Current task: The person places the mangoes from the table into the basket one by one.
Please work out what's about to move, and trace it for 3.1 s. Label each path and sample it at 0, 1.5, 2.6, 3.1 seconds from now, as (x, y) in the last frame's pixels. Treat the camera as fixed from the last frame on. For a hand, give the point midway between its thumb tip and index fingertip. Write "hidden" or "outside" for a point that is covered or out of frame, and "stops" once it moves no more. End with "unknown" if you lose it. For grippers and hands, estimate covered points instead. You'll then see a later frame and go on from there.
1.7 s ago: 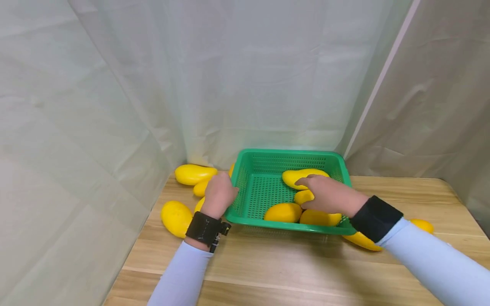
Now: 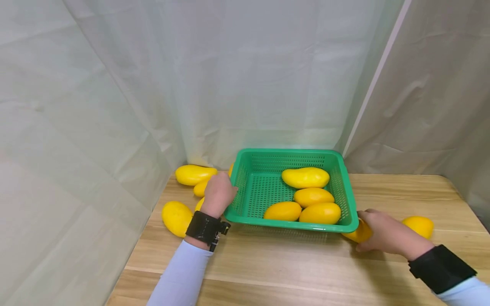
small orange-yellow mango: (364, 232) (374, 217) (349, 176) hidden
right hand: (347, 234) (359, 221) (340, 177) unknown

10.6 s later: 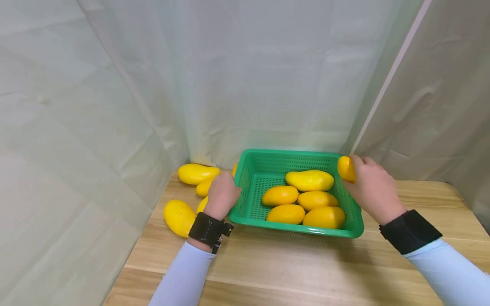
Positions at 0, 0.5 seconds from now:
small orange-yellow mango: (351, 172) (309, 164)
right hand: (341, 171) (299, 163)

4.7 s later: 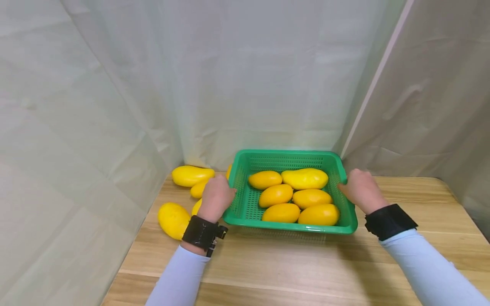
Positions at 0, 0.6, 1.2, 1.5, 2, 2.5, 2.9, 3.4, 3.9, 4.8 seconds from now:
large yellow mango: (175, 221) (175, 221) (175, 221) (183, 224) (182, 224) (177, 212) (194, 184) (240, 177) (253, 190) (253, 197)
left hand: (223, 189) (222, 191) (170, 194) (168, 208) (167, 210) (160, 197) (177, 168) (230, 160) (249, 175) (250, 183)

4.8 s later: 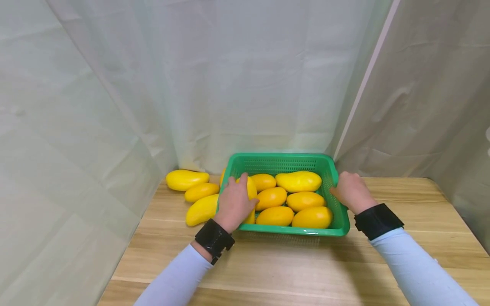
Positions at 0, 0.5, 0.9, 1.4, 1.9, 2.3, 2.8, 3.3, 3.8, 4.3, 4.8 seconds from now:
long yellow mango: (203, 210) (203, 210) (203, 210) (203, 210) (203, 210) (206, 205) (207, 206) (207, 208) (206, 211) (199, 211) (191, 191)
left hand: (244, 186) (241, 186) (241, 189) (229, 177) (197, 189) (203, 205) (203, 208) (202, 208) (200, 214) (188, 214) (176, 195)

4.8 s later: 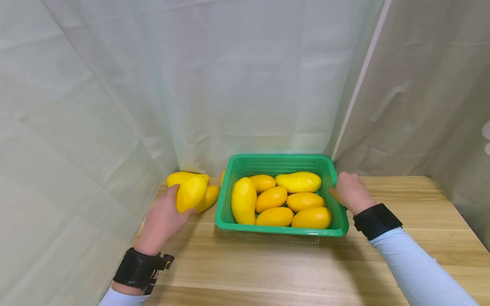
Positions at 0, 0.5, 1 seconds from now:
long yellow mango: (190, 196) (209, 170) (245, 155)
left hand: (177, 198) (197, 170) (233, 156)

